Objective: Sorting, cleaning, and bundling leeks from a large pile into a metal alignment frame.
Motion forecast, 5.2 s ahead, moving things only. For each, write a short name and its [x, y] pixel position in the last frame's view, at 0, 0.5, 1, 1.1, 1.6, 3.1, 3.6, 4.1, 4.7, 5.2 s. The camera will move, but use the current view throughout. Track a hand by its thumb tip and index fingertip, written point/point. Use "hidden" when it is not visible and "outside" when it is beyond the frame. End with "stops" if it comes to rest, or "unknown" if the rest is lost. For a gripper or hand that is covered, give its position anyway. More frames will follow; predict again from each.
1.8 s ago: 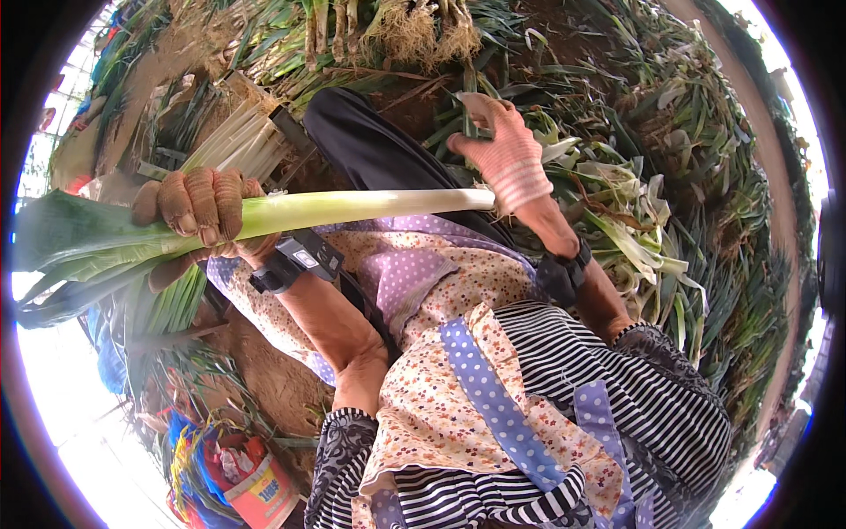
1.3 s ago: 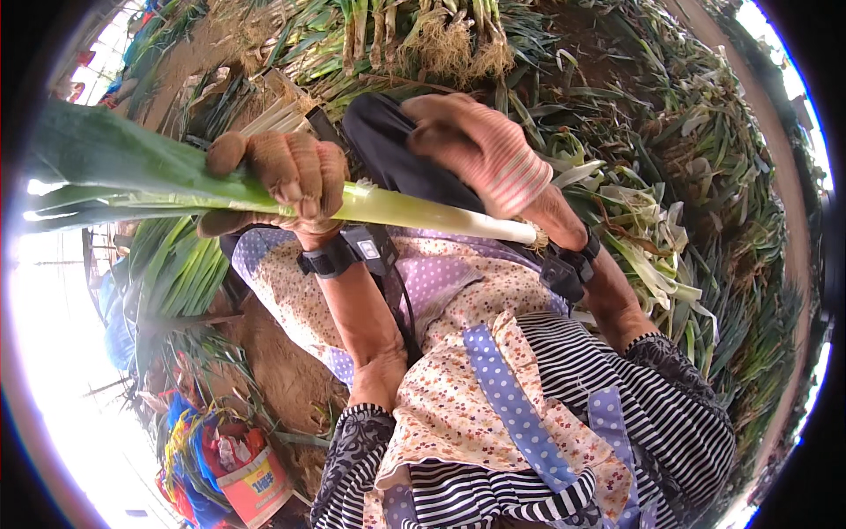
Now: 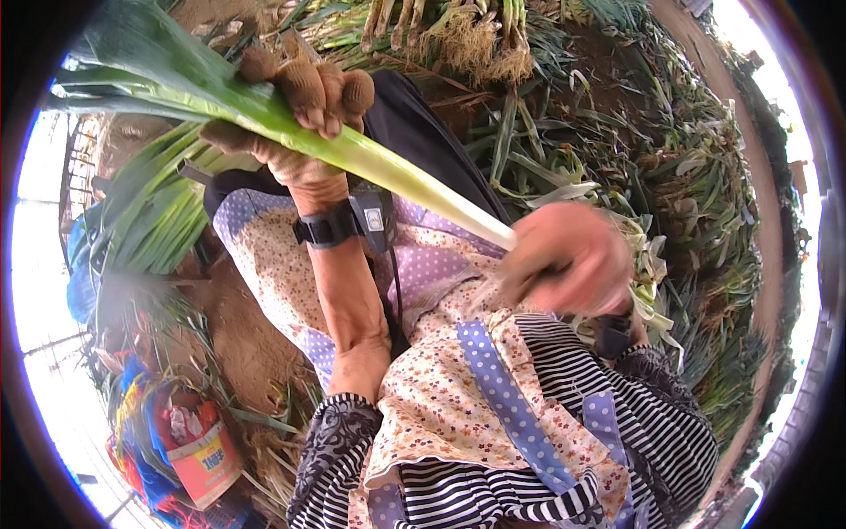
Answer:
peeled leek with white stalk: [337, 145] [326, 130] [270, 186] [263, 205] [256, 244] [198, 472] outside hidden hidden hidden
left hand: [204, 150]/[261, 76] [172, 149]/[233, 50] [111, 234]/[127, 172] [109, 272]/[113, 217] [112, 325]/[95, 291] [194, 507]/[193, 528] outside [167, 278]/[175, 273] [429, 1]/[434, 10] [442, 22]/[448, 30]
right hand: [531, 253]/[515, 261] [552, 180]/[578, 126] [591, 239]/[600, 226] [593, 226]/[603, 208] [461, 172]/[450, 155] [508, 67]/[513, 54] [491, 55]/[492, 45] [529, 108]/[528, 98] [533, 150]/[532, 151] [492, 60]/[503, 61]

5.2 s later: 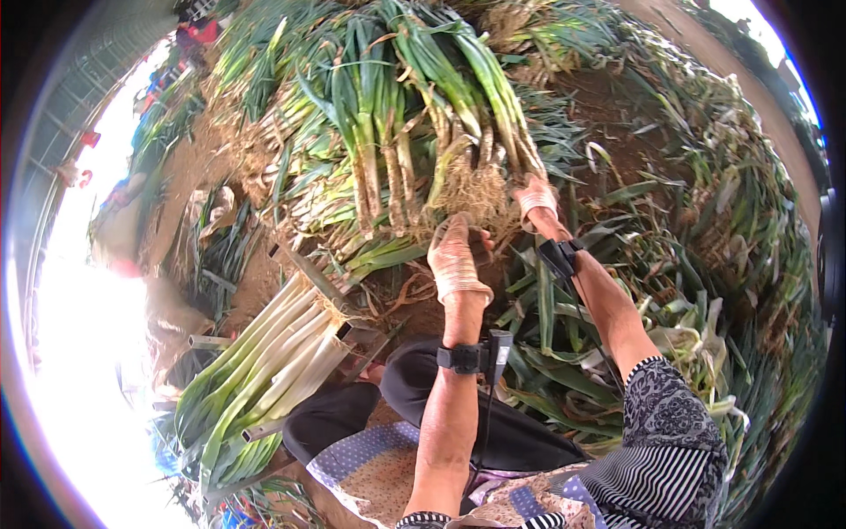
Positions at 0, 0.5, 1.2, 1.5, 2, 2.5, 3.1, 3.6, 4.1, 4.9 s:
leek with broad green leaves: [505, 116] [568, 88] [530, 203] [577, 287] [521, 265] [494, 262] [487, 263] [469, 249] [472, 248] [413, 275]
left hand: [458, 214]/[467, 220] [508, 199]/[518, 201] [473, 216]/[474, 220] [517, 217]/[533, 224] [501, 226]/[505, 210] [468, 231]/[484, 221] [407, 224]/[440, 208] [421, 217]/[443, 205] [426, 206]/[427, 203] [312, 252]/[333, 245]
right hand: [515, 190]/[525, 183] [578, 163]/[582, 165] [536, 358]/[563, 336] [609, 450]/[629, 431] [570, 319]/[585, 290] [534, 248]/[535, 256] [688, 314]/[705, 303] [490, 277]/[492, 258] [607, 393]/[604, 391] [646, 371]/[640, 361]

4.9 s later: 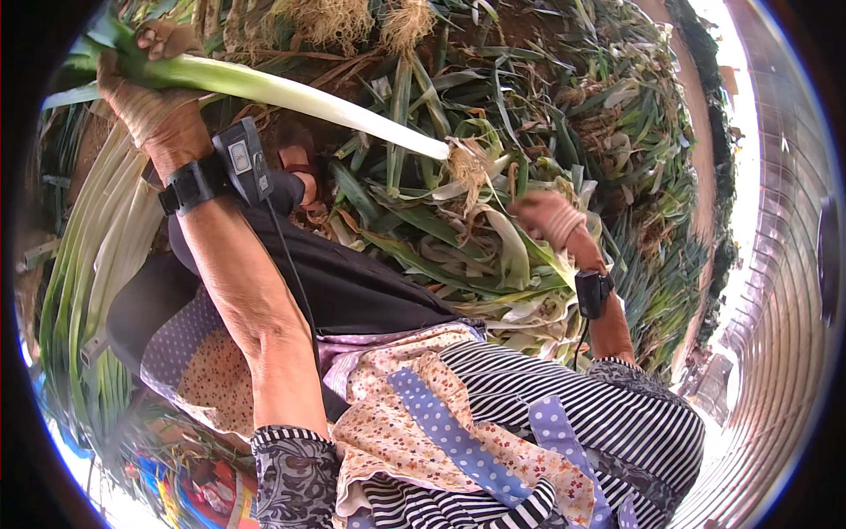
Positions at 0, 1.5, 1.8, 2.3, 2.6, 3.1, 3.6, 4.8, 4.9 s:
leek with broad green leaves: [231, 79] [264, 62] [283, 70] [262, 63] [281, 50] [261, 56] [280, 61] [272, 38] [156, 74]
left hand: [110, 53]/[136, 40] [168, 26]/[180, 28] [176, 19]/[203, 16] [146, 16]/[194, 2] outside [163, 13]/outside [165, 3]/outside [184, 30]/outside [86, 92]/outside
right hand: [519, 222]/[510, 211] [436, 173]/[452, 131] [486, 185]/[490, 175] [613, 211]/[628, 204] [484, 64]/[493, 40] [366, 92]/[364, 78] [430, 132]/[417, 105] unknown

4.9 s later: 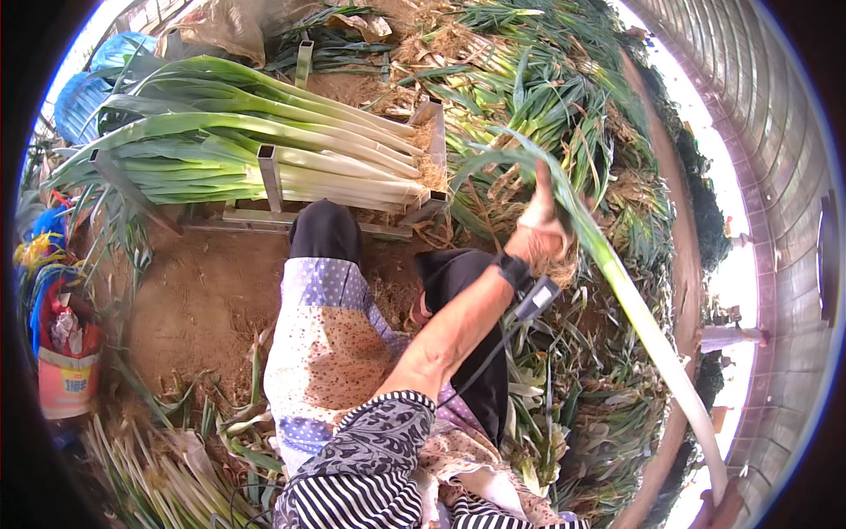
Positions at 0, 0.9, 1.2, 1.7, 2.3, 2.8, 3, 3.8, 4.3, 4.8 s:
leek with broad green leaves: [611, 267] [282, 72] [315, 75] [316, 78] [314, 76] [317, 78] [315, 83] [323, 86] [297, 81] [323, 89]
left hand: [531, 163]/[572, 186] [173, 107]/[156, 76] [199, 52]/[201, 60] [202, 72]/[203, 79] [214, 54]/[210, 66] [250, 95]/[260, 69] [255, 99]/[264, 79] [275, 99]/[272, 87] [273, 93]/[262, 70] [232, 86]/[231, 63]
right hand: [707, 484]/[733, 477] [424, 152]/[422, 137] [426, 140]/[425, 134] [402, 137]/[402, 130] [409, 137]/[409, 136] [408, 143]/[408, 144] [408, 144]/[407, 144] [402, 143]/[403, 143] [405, 146]/[406, 145] [396, 147]/[396, 151]

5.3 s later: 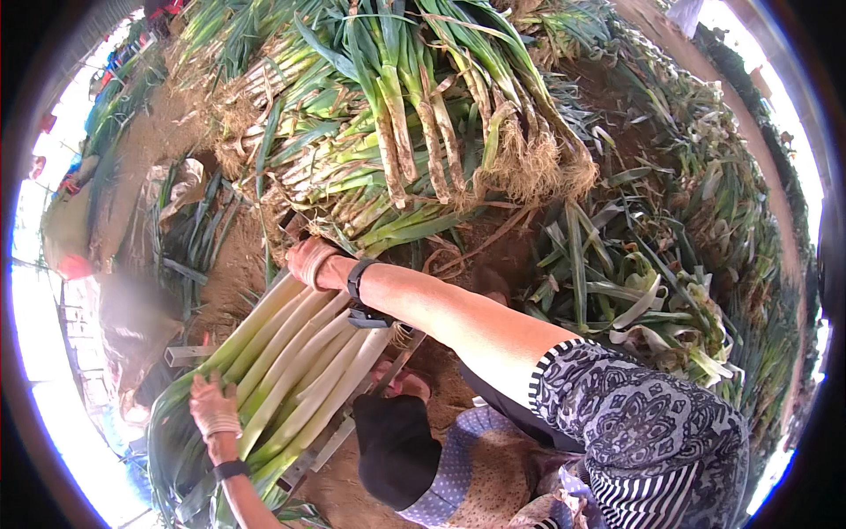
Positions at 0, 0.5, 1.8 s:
unpeeled leek with dirty stalk: [394, 106] [394, 106] [542, 172]
left hand: [226, 389]/[209, 374] [227, 387]/[216, 370] [320, 316]/[327, 287]
right hand: [305, 268]/[303, 260] [391, 182]/[395, 181] [596, 271]/[596, 270]

